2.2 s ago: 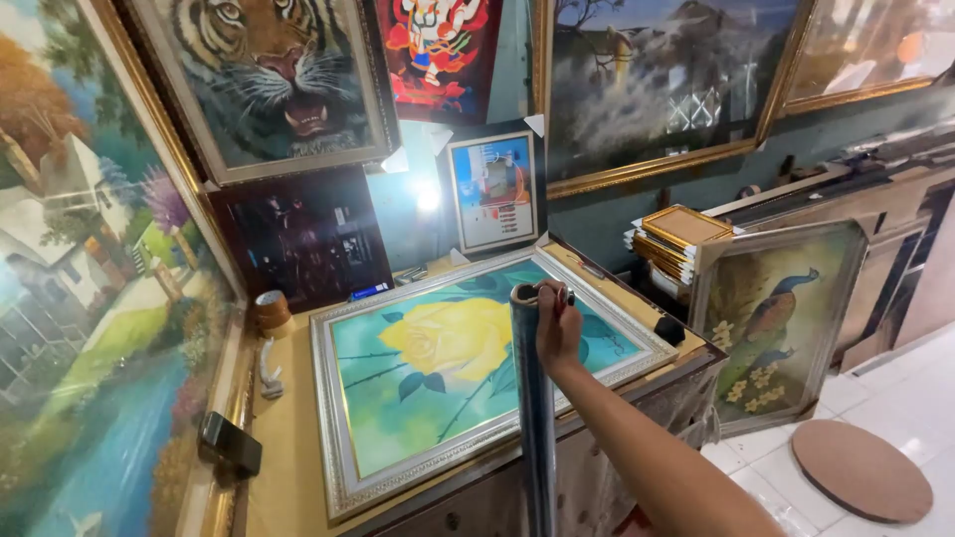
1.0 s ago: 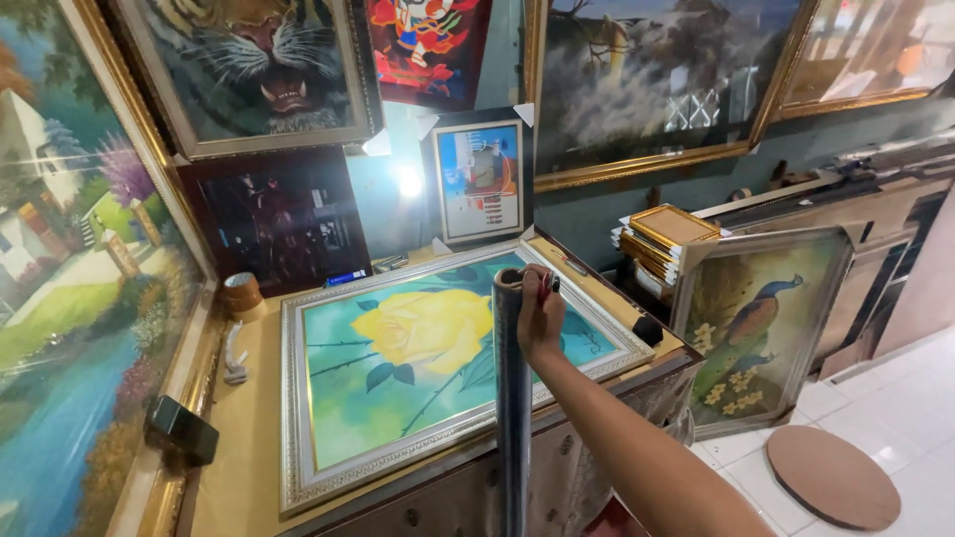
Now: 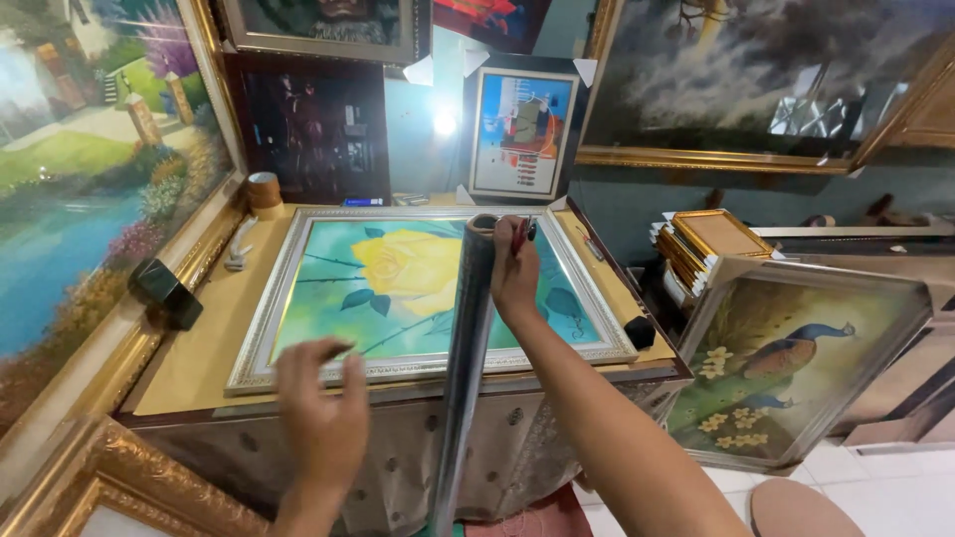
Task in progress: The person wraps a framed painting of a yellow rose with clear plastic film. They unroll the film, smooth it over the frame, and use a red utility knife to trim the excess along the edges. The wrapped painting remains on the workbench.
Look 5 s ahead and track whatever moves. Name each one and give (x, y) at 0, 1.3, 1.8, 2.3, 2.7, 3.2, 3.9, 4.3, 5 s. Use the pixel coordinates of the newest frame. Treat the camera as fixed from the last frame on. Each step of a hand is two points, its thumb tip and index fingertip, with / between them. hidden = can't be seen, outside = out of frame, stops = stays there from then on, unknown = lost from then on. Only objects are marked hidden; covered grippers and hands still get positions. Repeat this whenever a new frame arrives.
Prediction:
roll of clear plastic film: (463, 380) (425, 385) (423, 381) (429, 393) (426, 392) (428, 396) (432, 398) stops
red utility knife: (525, 233) (495, 253) (522, 251) (506, 280) (491, 314) (500, 326) (508, 329) (497, 313) (516, 306)
left hand: (382, 335)/(379, 317) (422, 251)/(429, 242) (416, 249)/(426, 238) (450, 272)/(430, 282) (435, 280)/(427, 275) (443, 286)/(431, 272) (454, 288)/(440, 275) (445, 284)/(436, 276) (452, 282)/(440, 275)
right hand: (506, 224)/(494, 239) (447, 276)/(450, 264) (473, 279)/(465, 262) (452, 299)/(460, 286) (450, 301)/(455, 289) (457, 303)/(456, 292) (465, 311)/(476, 294) (466, 299)/(475, 285) (469, 291)/(475, 279)

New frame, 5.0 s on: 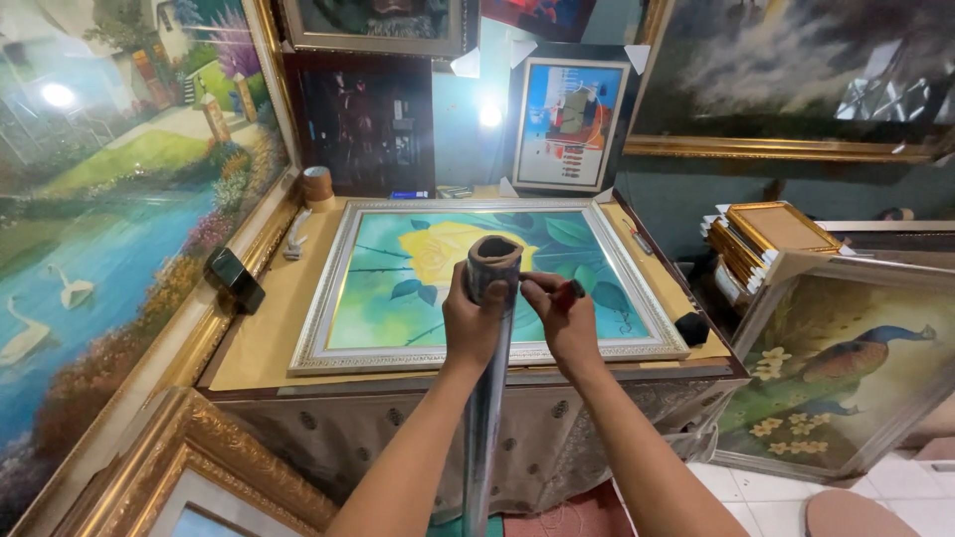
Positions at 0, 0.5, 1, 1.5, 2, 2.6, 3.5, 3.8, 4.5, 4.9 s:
roll of clear plastic film: (485, 391) (478, 392) (470, 397) (473, 402) (476, 400) (485, 396) (492, 399) (501, 387) (507, 377) (492, 372)
red utility knife: (566, 297) (559, 307) (539, 349) (538, 374) (527, 387) (534, 398) (525, 426) (544, 420) (538, 439) (530, 441)
left hand: (505, 272)/(490, 266) (482, 285)/(482, 279) (509, 308)/(473, 274) (516, 311)/(473, 273) (517, 329)/(470, 285) (526, 331)/(480, 287) (529, 354)/(489, 321) (540, 351)/(499, 320) (540, 378)/(506, 352) (505, 409)/(475, 380)
right hand: (520, 282)/(525, 270) (513, 295)/(518, 286) (502, 331)/(504, 327) (506, 357)/(509, 352) (499, 372)/(505, 367) (514, 391)/(518, 388) (510, 432)/(513, 421) (525, 427)/(527, 421) (524, 444)/(522, 439) (513, 441)/(514, 439)

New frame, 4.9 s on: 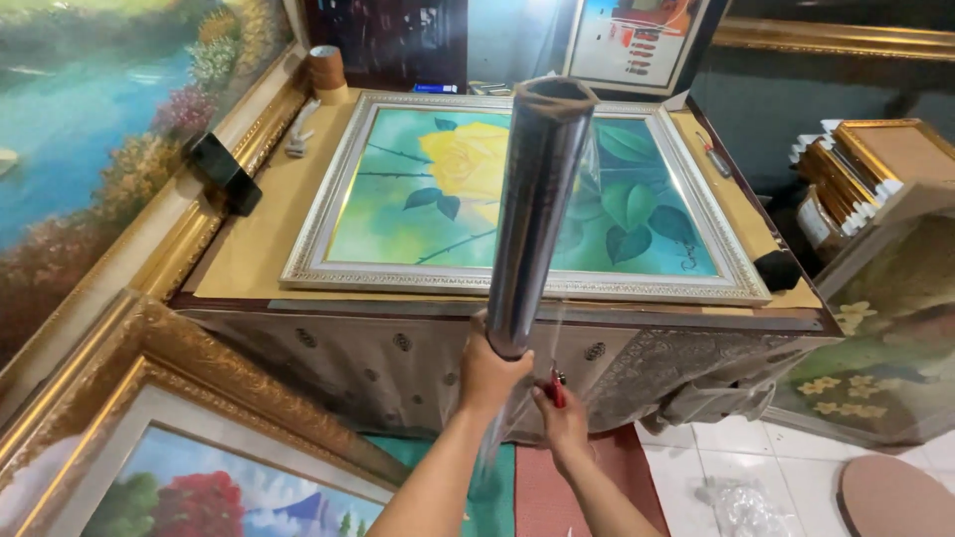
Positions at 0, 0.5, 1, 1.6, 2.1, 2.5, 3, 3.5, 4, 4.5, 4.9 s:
roll of clear plastic film: (516, 306) (506, 325) (506, 350) (506, 401) (490, 411) (490, 404) (471, 407) (473, 409) (472, 381) (469, 390) (451, 404)
red utility knife: (557, 389) (553, 397) (554, 407) (539, 443) (521, 466) (513, 464) (525, 459) (522, 439) (553, 422) (569, 402) (515, 438)
left hand: (530, 354)/(495, 315) (521, 368)/(489, 341) (530, 380)/(493, 354) (519, 441)/(488, 412) (511, 458)/(475, 423) (509, 450)/(472, 425) (493, 468)/(465, 436) (501, 455)/(455, 425) (492, 451)/(468, 414) (494, 447)/(466, 415) (479, 437)/(434, 412)
right hand: (535, 388)/(536, 384) (529, 389)/(529, 383) (532, 399)/(536, 391) (524, 440)/(525, 436) (507, 461)/(511, 456) (497, 463)/(501, 455) (506, 458)/(511, 447) (497, 443)/(502, 420) (526, 423)/(525, 413) (531, 407)/(529, 388) (480, 450)/(487, 427)

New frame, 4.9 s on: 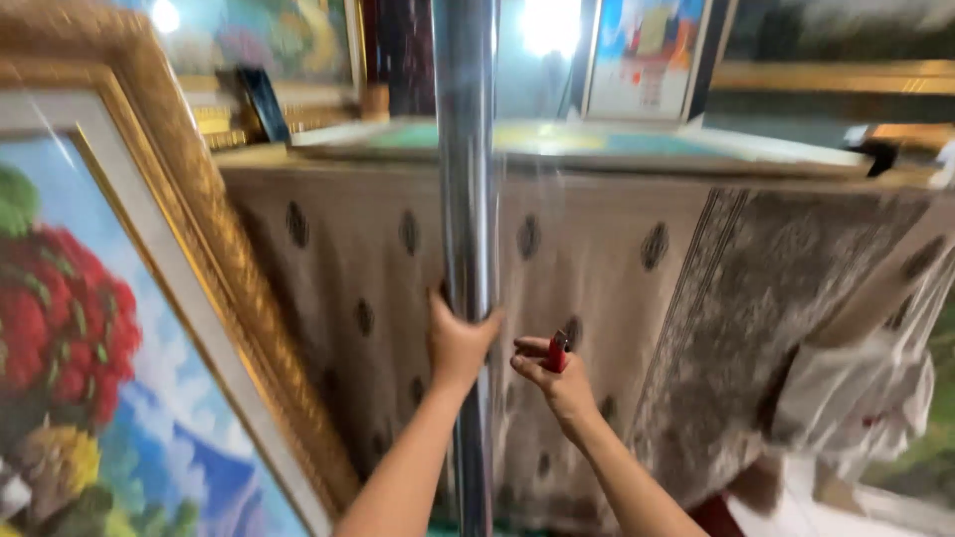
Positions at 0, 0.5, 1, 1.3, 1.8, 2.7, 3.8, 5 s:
roll of clear plastic film: (469, 254) (460, 331) (442, 316) (460, 230) (468, 144) (474, 132) (478, 260) (423, 227)
red utility knife: (558, 351) (564, 425) (578, 408) (563, 312) (640, 230) (697, 214) (752, 254) (730, 229)
left hand: (506, 308)/(444, 279) (493, 365)/(444, 326) (460, 368)/(437, 334) (500, 264)/(445, 229) (502, 249)/(460, 218) (499, 226)/(462, 218) (503, 263)/(474, 246) (458, 222)/(406, 212)
right hand: (506, 361)/(516, 344) (536, 438)/(539, 433) (545, 409)/(550, 403) (519, 317)/(531, 278) (588, 228)/(586, 249) (659, 212)/(646, 213) (709, 249)/(706, 255) (672, 233)/(683, 227)

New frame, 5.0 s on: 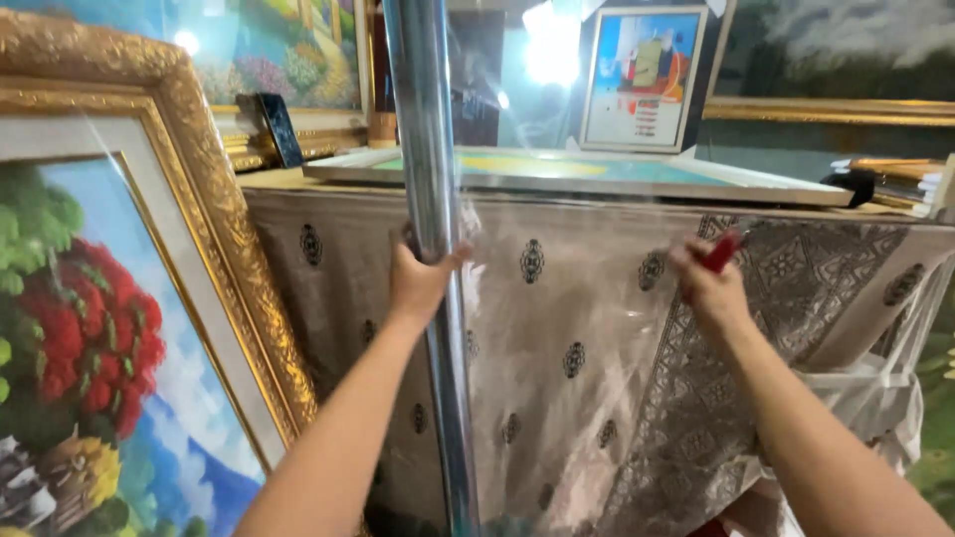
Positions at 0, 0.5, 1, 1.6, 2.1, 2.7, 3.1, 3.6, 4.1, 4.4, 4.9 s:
roll of clear plastic film: (434, 246) (415, 237) (433, 229) (411, 236) (432, 244) (433, 228) (463, 216) (421, 212) (406, 220) (408, 232) (381, 240)
red utility knife: (721, 251) (740, 222) (815, 225) (809, 208) (860, 224) (860, 224) (845, 238) (874, 234) (584, 291) (473, 315) (658, 266)
left hand: (469, 242)/(418, 232) (452, 263)/(413, 243) (457, 268)/(434, 247) (420, 284)/(411, 263) (456, 290)/(426, 260) (448, 222)/(431, 231) (487, 244)/(430, 225) (440, 251)/(415, 237) (426, 250)/(401, 244) (425, 256)/(397, 248) (394, 252)/(371, 247)
right hand: (667, 254)/(678, 249) (703, 226)/(708, 224) (751, 224)/(740, 226) (762, 224)/(772, 219) (803, 238)/(815, 235) (817, 241)/(816, 238) (798, 251)/(791, 244) (827, 246)/(829, 240) (548, 283)/(618, 258) (439, 317)/(494, 285) (638, 270)/(646, 274)

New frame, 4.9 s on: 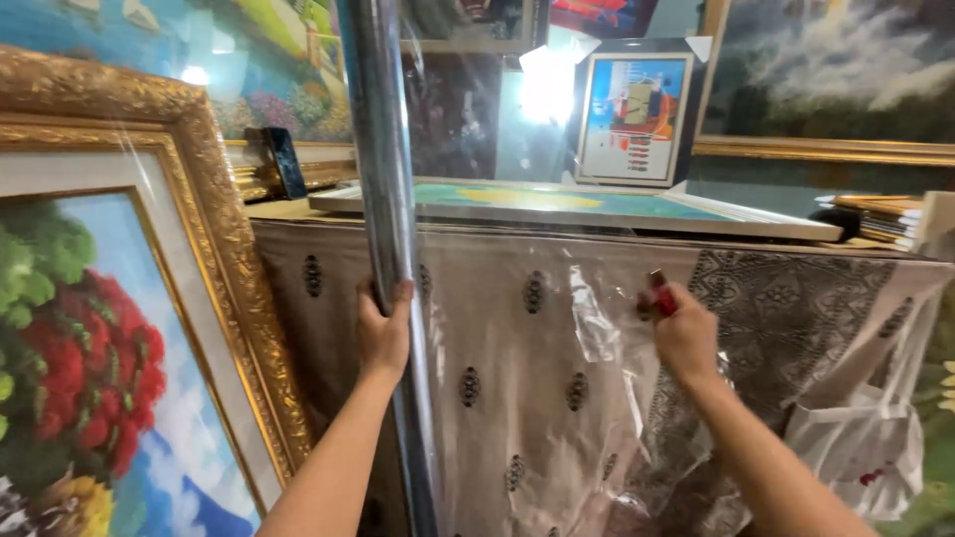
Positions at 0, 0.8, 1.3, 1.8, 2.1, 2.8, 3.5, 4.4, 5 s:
roll of clear plastic film: (392, 268) (405, 278) (416, 273) (426, 277) (430, 275) (421, 257) (426, 270) (418, 298) (428, 282)
red utility knife: (662, 295) (695, 289) (752, 284) (787, 294) (788, 293) (833, 290) (871, 322) (563, 404) (750, 351)
left hand: (407, 280)/(382, 275) (446, 300)/(383, 285) (430, 303)/(420, 290) (413, 296)/(413, 297) (463, 288)/(385, 282) (449, 261)/(400, 261) (439, 274)/(421, 270) (440, 272)/(409, 269) (442, 269)/(417, 271)
right hand: (643, 299)/(651, 303) (665, 298)/(676, 306) (723, 296)/(724, 292) (756, 307)/(755, 298) (763, 302)/(762, 300) (797, 295)/(807, 292) (838, 325)/(825, 361) (569, 401)/(547, 405) (700, 368)/(716, 367)

